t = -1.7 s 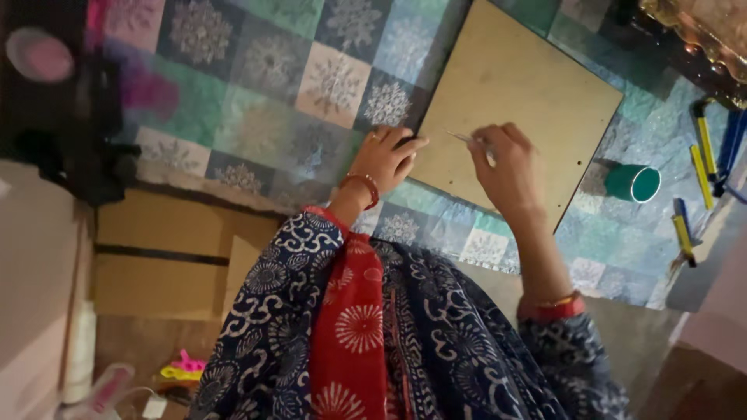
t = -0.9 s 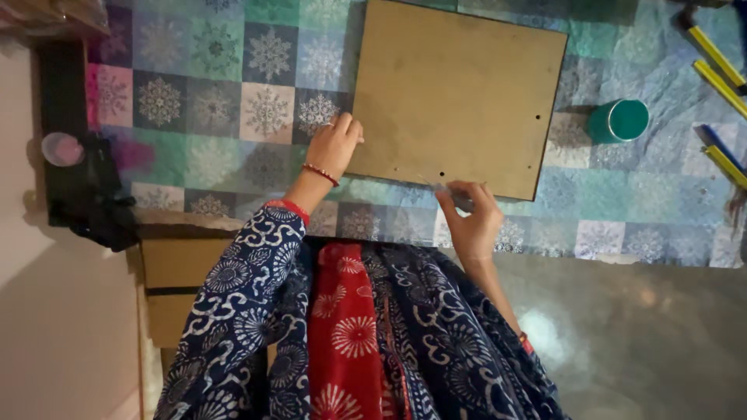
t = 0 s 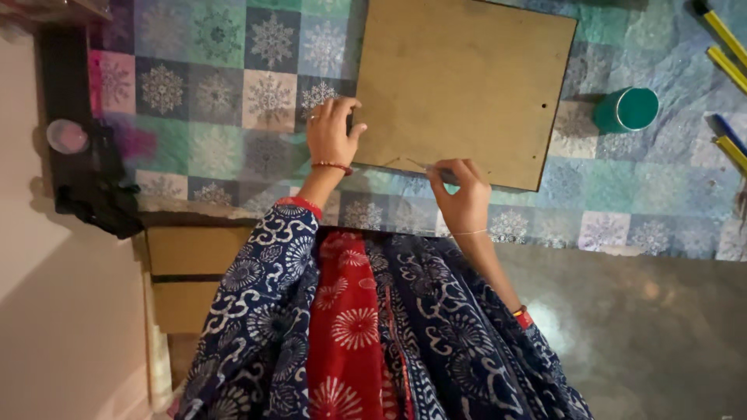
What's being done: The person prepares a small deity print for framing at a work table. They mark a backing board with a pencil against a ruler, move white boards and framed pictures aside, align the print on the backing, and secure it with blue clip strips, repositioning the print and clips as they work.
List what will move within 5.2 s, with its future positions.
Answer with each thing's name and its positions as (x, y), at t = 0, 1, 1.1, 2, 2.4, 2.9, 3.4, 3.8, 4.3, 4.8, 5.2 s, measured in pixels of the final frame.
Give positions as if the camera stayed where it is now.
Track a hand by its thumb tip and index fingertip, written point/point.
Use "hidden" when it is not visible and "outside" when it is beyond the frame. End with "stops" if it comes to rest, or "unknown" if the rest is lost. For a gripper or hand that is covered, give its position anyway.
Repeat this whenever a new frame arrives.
thin silver screwdriver: (437, 171) (398, 166) (395, 165) (386, 164) (381, 166) (380, 164) (386, 163) (378, 164) (365, 157) (371, 154) (360, 154)
left hand: (361, 128)/(356, 110) (361, 178)/(371, 154) (358, 178)/(370, 155) (351, 174)/(367, 154) (349, 176)/(365, 155) (348, 175)/(364, 154) (348, 174)/(363, 154) (346, 175)/(363, 154) (345, 175)/(360, 154) (343, 176)/(359, 155) (338, 174)/(352, 155)
right hand: (430, 173)/(437, 169) (394, 165)/(404, 163) (391, 164)/(400, 160) (382, 162)/(392, 159) (377, 164)/(386, 163) (376, 161)/(386, 160) (386, 160)/(397, 160) (374, 166)/(383, 158) (373, 159)/(378, 158) (378, 160)/(385, 161) (376, 160)/(370, 156)

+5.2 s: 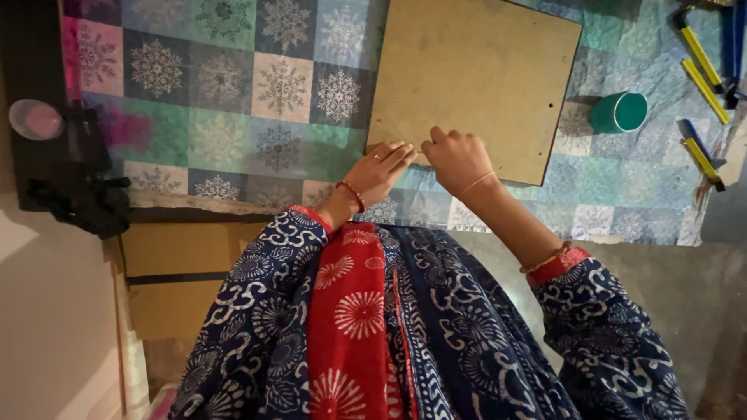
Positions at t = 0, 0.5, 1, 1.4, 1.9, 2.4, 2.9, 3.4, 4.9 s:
thin silver screwdriver: (423, 152) (422, 153) (420, 155) (424, 155) (401, 128) (385, 129) (380, 124) (378, 123) (371, 121)
left hand: (393, 171)/(413, 152) (392, 172)/(412, 153) (389, 174)/(408, 155) (389, 176)/(408, 156) (364, 153)/(361, 123) (359, 154)/(359, 125) (356, 149)/(357, 123) stops
right hand: (439, 158)/(433, 154) (437, 156)/(434, 153) (431, 160)/(431, 154) (428, 160)/(441, 161) (401, 129)/(402, 127) (388, 135)/(384, 128) (390, 130)/(379, 124) (387, 128)/(376, 122) (371, 122)/(389, 119)

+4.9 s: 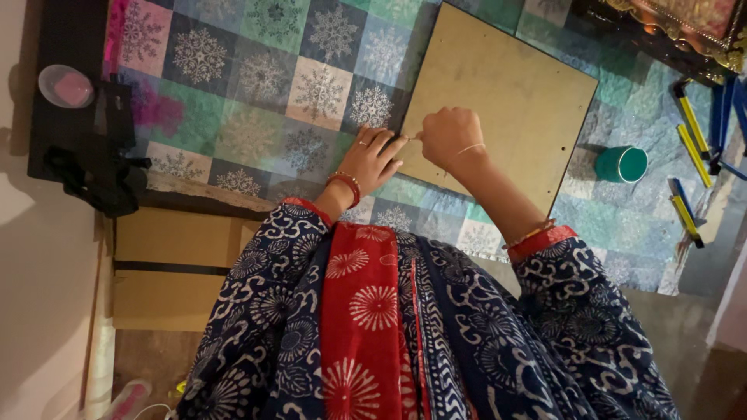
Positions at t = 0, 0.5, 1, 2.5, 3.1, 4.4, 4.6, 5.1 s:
large ornate gold picture frame with brown back: (495, 113) (495, 113) (495, 113) (503, 127) (527, 130) (675, 54) (704, 11) outside
thin silver screwdriver: (418, 138) (413, 138) (409, 142) (558, 220) stops
left hand: (399, 162)/(403, 138) (397, 163)/(401, 137) (399, 161)/(404, 134) (453, 139)/(440, 130) (522, 183)/(495, 164) (645, 59)/(624, 38) (670, 6)/outside outside
right hand: (420, 138)/(437, 138) (417, 143)/(429, 136) (420, 144)/(431, 144) (588, 194)/(591, 195) (597, 190)/(585, 188) outside outside outside

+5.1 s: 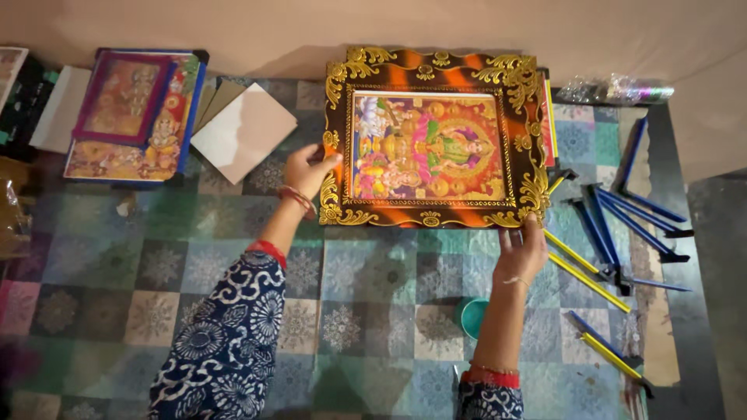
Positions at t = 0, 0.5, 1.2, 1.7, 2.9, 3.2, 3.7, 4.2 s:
large ornate gold picture frame with brown back: (431, 145) (428, 140) (443, 124) (443, 117) (433, 126) stops
small white board: (244, 132) (244, 132) (244, 132) (244, 132) (244, 132) (244, 129) (293, 217) (350, 317)
left hand: (340, 155)/(335, 147) (330, 147)/(333, 143) (342, 131)/(340, 124) (345, 124)/(327, 111) (103, 209)/(112, 198) (166, 184)/(174, 182) (195, 237)/(205, 231) (163, 292)/(169, 277)
right hand: (536, 220)/(530, 213) (531, 220)/(529, 214) (544, 206)/(541, 199) (540, 186)/(554, 198) (161, 192)/(187, 172) (157, 112)/(191, 79) (251, 224)/(269, 208) (333, 333)/(353, 316)

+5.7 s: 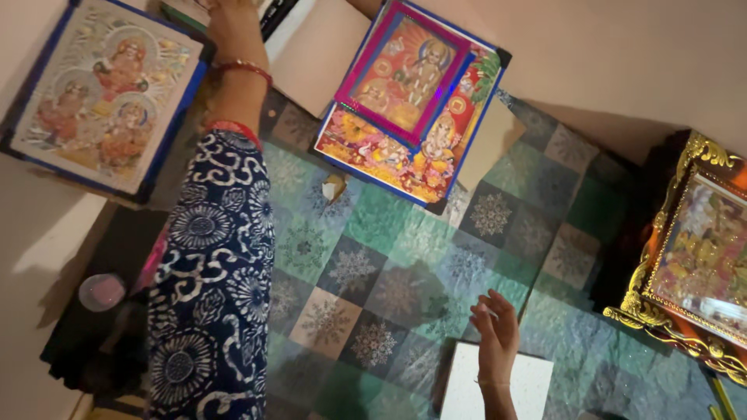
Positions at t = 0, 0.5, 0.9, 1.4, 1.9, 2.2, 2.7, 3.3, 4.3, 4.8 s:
small colourful deity print: (193, 9) outside (294, 107) (460, 331) outside outside outside outside outside outside
white-backed paper sheet: hidden hidden hidden (410, 232) (452, 384) (476, 410) (484, 408) (301, 360) (334, 306) (334, 306)
right hand: (483, 309)/(491, 293) (472, 338)/(483, 321) (463, 340)/(473, 323) (462, 393)/(468, 362) outside outside outside outside outside outside

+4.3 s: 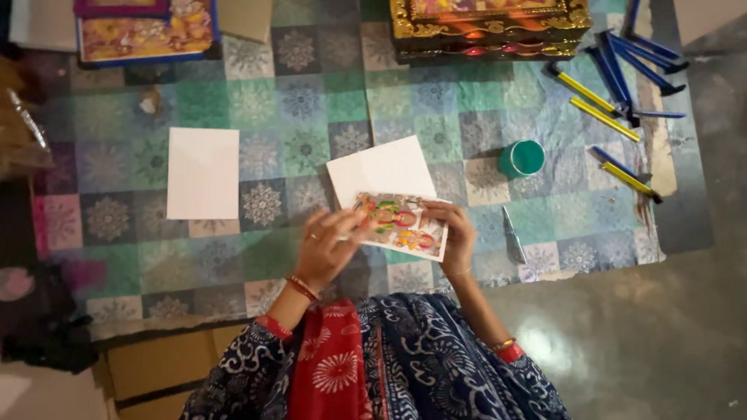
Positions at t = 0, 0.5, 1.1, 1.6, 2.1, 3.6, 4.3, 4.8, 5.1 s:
small colourful deity print: (400, 225) (408, 198) (392, 183) (401, 187) (393, 162) (402, 188) (419, 213) stops
small brown backing board: (245, 18) (245, 18) (245, 18) (245, 18) (245, 18) (295, 24) (347, 159) stops
left hand: (360, 234)/(371, 223) (353, 208)/(360, 198) (347, 201)/(354, 192) (350, 190)/(345, 173) (197, 130)/(190, 122) (290, 45)/(278, 51) (315, 184)/(324, 174) (376, 222)/(362, 198) (387, 229)/(377, 210)
right hand: (424, 229)/(426, 214) (437, 197)/(441, 181) (432, 175)/(436, 157) (445, 181)/(446, 165) (433, 163)/(438, 150) (368, 219)/(365, 160) (423, 263)/(427, 197) (431, 241)/(468, 209) (430, 234)/(462, 204)

